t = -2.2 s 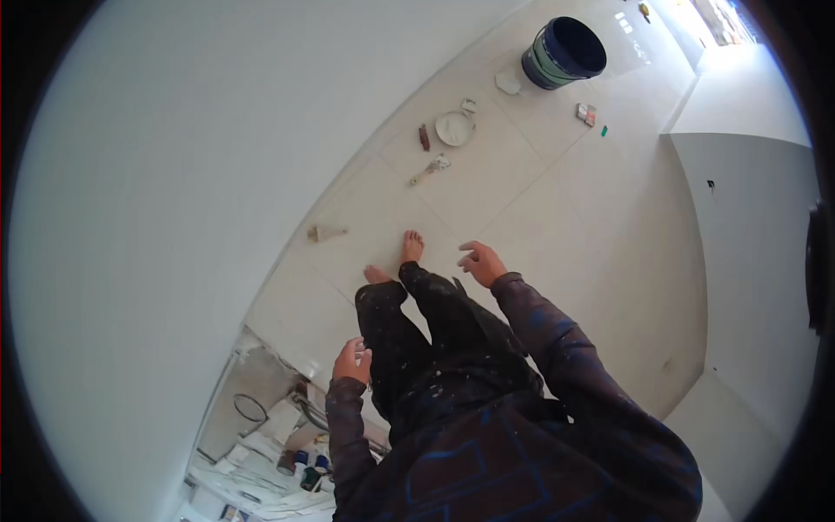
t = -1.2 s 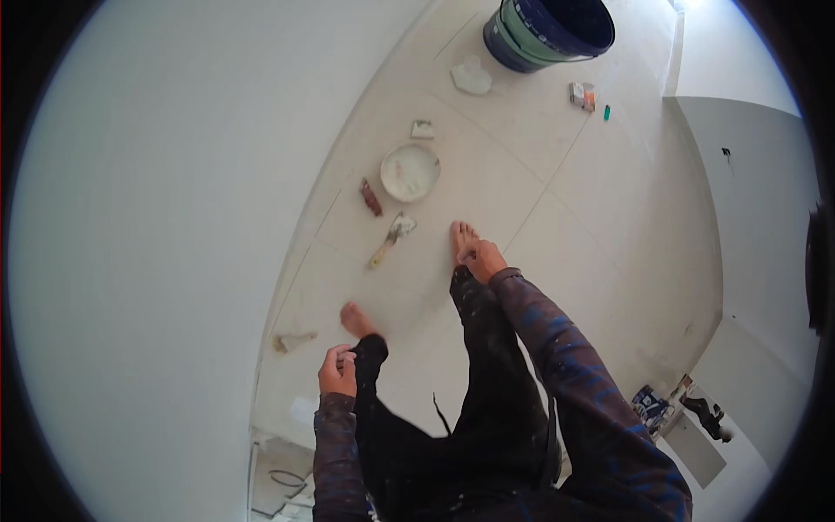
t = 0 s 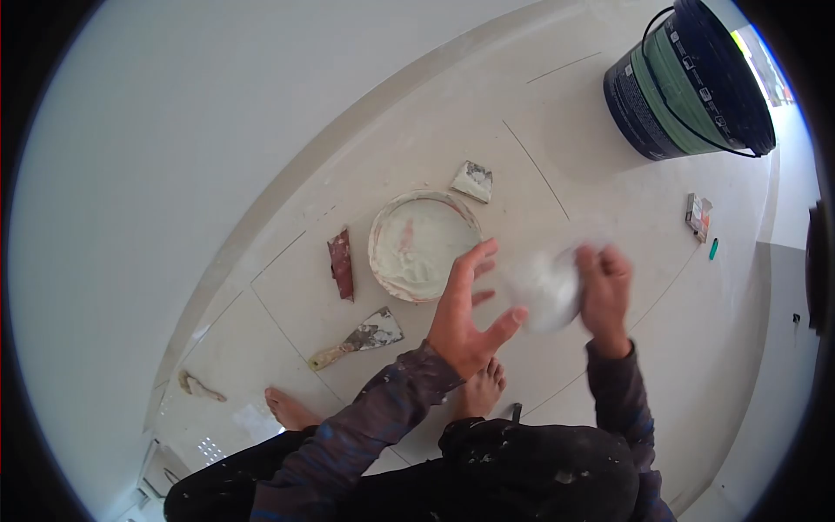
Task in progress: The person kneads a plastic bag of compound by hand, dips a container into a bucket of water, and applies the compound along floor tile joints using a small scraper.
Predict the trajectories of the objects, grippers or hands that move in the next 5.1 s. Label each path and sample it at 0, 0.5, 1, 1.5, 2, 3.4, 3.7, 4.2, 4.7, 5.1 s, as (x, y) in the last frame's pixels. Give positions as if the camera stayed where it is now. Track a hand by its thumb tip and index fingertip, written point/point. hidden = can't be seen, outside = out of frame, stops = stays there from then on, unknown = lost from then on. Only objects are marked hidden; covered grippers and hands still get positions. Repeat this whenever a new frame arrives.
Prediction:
white plastic bag of compound: (543, 290) (441, 321) (444, 305) (443, 286) (424, 315) (470, 275) (460, 321) (460, 320) (473, 278) (449, 292)
left hand: (507, 296)/(490, 252) (431, 292)/(423, 289) (431, 281)/(419, 268) (423, 263)/(432, 273) (404, 297)/(411, 299) (447, 260)/(454, 262) (446, 306)/(453, 307) (442, 302)/(452, 303) (439, 250)/(460, 263) (424, 272)/(438, 272)
right hand: (580, 248)/(571, 256) (453, 276)/(440, 288) (442, 276)/(436, 279) (437, 267)/(435, 259) (413, 291)/(421, 290) (461, 246)/(472, 241) (450, 292)/(459, 285) (442, 291)/(459, 292) (457, 244)/(467, 233) (434, 259)/(439, 247)

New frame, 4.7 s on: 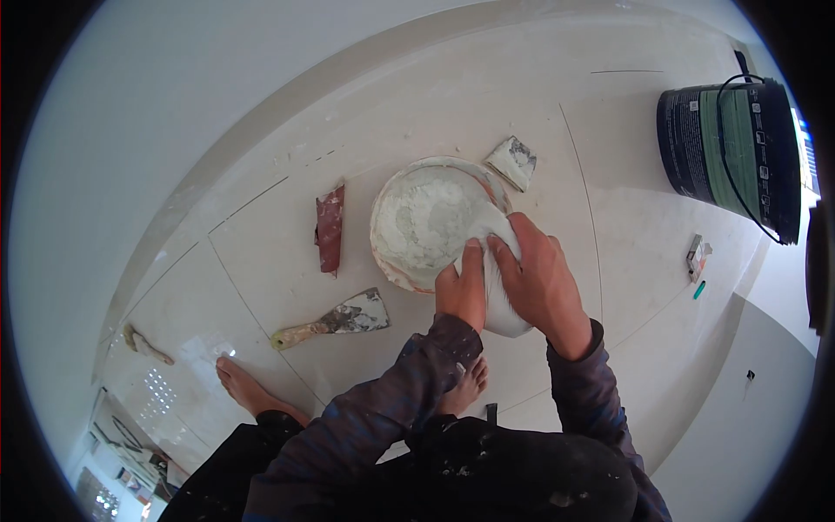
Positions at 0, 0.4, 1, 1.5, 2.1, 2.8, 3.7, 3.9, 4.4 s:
white plastic bag of compound: (500, 284) (471, 298) (442, 259) (494, 304) (457, 324) (468, 334) (502, 319) (501, 319) (494, 336)
left hand: (465, 240)/(478, 255) (441, 265)/(453, 263) (412, 231)/(422, 227) (473, 272)/(478, 271) (428, 289)/(443, 288) (433, 303)/(448, 301) (485, 284)/(491, 282) (483, 282)/(494, 282) (462, 292)/(483, 298)
right hand: (497, 243)/(509, 231) (464, 255)/(472, 241) (436, 216)/(446, 209) (494, 263)/(501, 250) (442, 281)/(442, 261) (449, 291)/(444, 277) (507, 284)/(507, 267) (508, 283)/(509, 266) (493, 297)/(489, 285)

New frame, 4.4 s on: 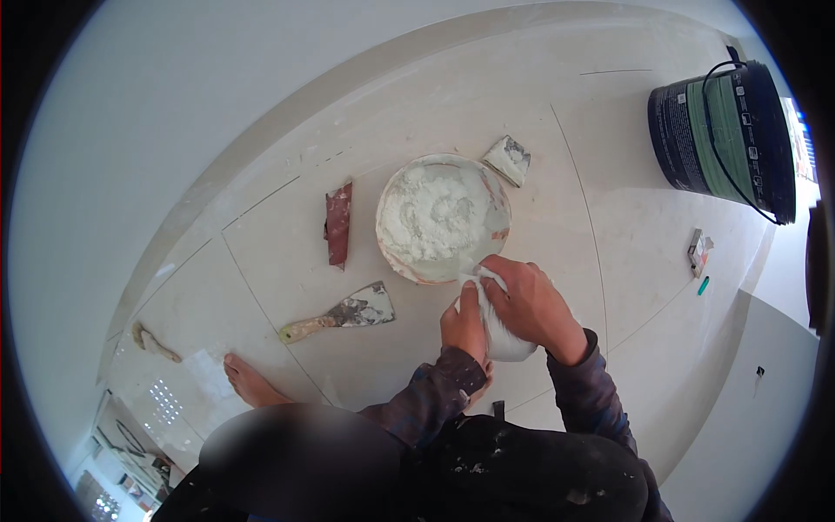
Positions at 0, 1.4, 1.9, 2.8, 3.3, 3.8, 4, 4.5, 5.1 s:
white plastic bag of compound: (496, 324) (467, 240) (467, 260) (513, 288) (561, 301) (581, 348) (596, 357) (583, 348) (584, 327)
left hand: (464, 282)/(485, 290) (445, 198)/(444, 205) (441, 259)/(433, 236) (486, 282)/(477, 270) (544, 291)/(543, 281) (588, 321)/(587, 308) (591, 330)/(594, 317) (576, 364)/(593, 333) (562, 312)/(571, 298)
right hand: (492, 282)/(488, 272) (474, 201)/(477, 195) (500, 254)/(492, 241) (542, 317)/(552, 310) (581, 329)/(591, 322) (600, 380)/(603, 376) (607, 397)/(609, 397) (597, 365)/(601, 363) (607, 331)/(612, 325)

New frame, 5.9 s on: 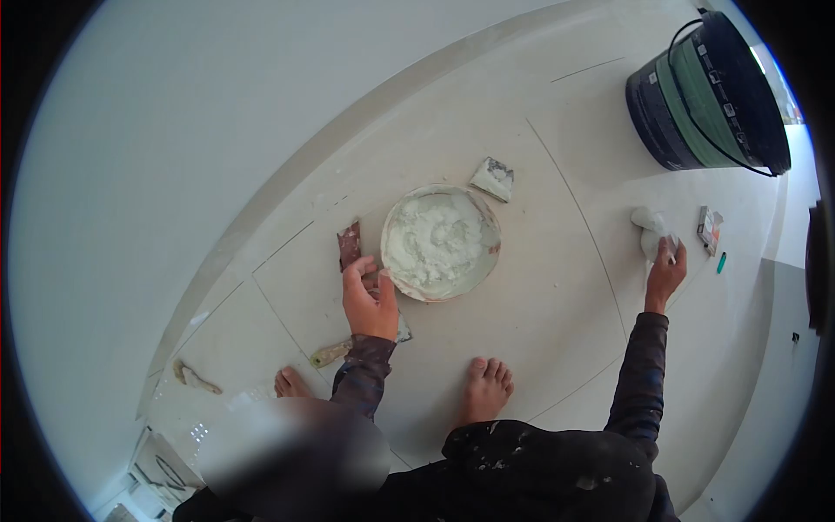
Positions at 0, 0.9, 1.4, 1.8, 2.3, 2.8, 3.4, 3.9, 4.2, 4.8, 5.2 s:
round plaster-coated mixing bowl: (440, 244) (520, 231) hidden hidden (714, 89) (729, 76) (715, 82) (750, 78) hidden (770, 376) (679, 386)
left hand: (383, 276)/(369, 260) (445, 260)/(446, 232) unknown
right hand: (666, 239)/(671, 234) (603, 284)/(577, 251) unknown

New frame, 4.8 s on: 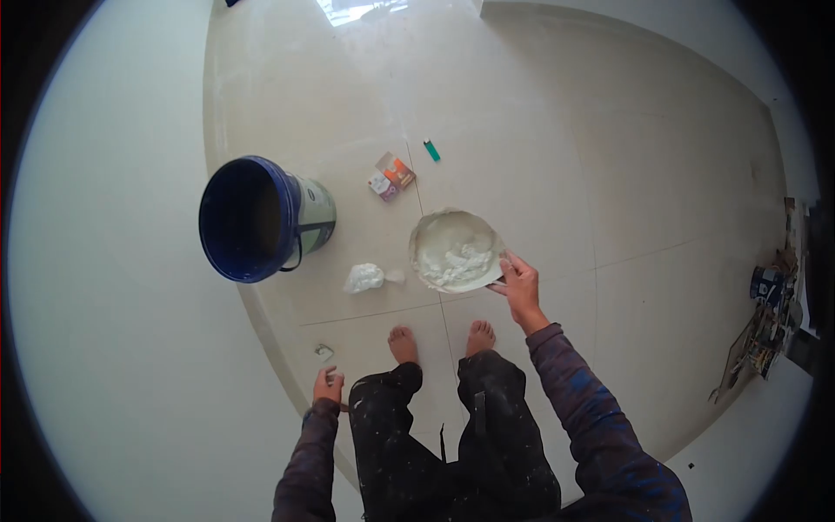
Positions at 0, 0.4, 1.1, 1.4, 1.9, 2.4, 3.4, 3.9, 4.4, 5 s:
white plastic bag of compound: (367, 277) (367, 277) (403, 291) (454, 307) (475, 310) (482, 305) (481, 294) (491, 290) stops
round plaster-coated mixing bowl: (457, 251) (484, 267) stops
left hand: (339, 372)/(331, 364) (355, 301)/(335, 289) (388, 290)/(390, 291) (458, 292)/(462, 289) (472, 301)/(474, 295) (478, 291)/(477, 287) (479, 278)/(482, 279) (490, 275)/(491, 277) stops
right hand: (499, 263)/(496, 250) (509, 279)/(506, 273) (509, 290)/(520, 279) (459, 334)/(458, 298) (480, 312)/(473, 300) (486, 294)/(478, 292) (487, 278)/(480, 278) (497, 276)/(492, 274) (488, 272)/(484, 274) (492, 271)/(484, 274)

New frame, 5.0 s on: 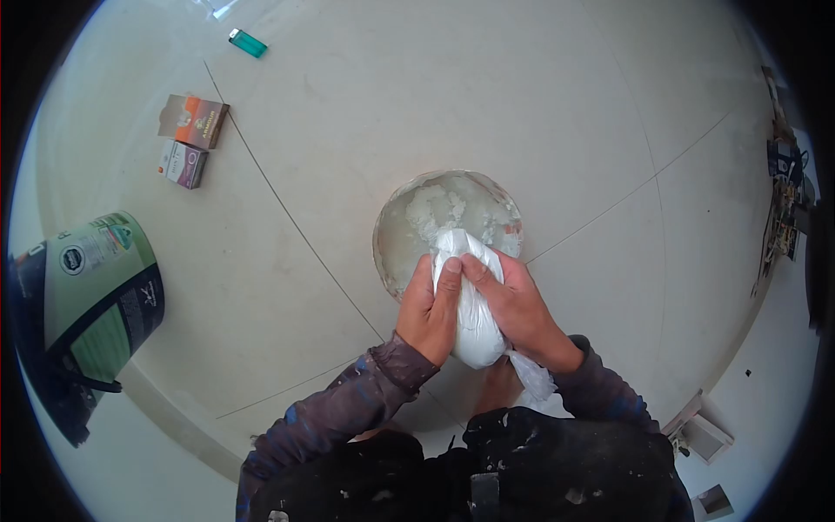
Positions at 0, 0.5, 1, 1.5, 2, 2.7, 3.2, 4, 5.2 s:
white plastic bag of compound: (471, 301) (450, 325) (486, 304) (496, 326) (467, 333) (501, 349) (461, 337) (472, 332) (457, 323)
left hand: (453, 266)/(463, 260) (427, 291)/(435, 284) (472, 275)/(466, 271) (479, 299)/(475, 294) (441, 305)/(441, 289) (483, 320)/(485, 306) (442, 316)/(442, 301) (421, 302)/(454, 306) (437, 298)/(456, 297)
right hand: (470, 257)/(450, 263) (444, 285)/(437, 289) (479, 259)/(468, 266) (485, 281)/(493, 289) (446, 285)/(457, 292) (488, 294)/(488, 302) (442, 293)/(453, 289) (478, 330)/(466, 305) (448, 311)/(455, 285)

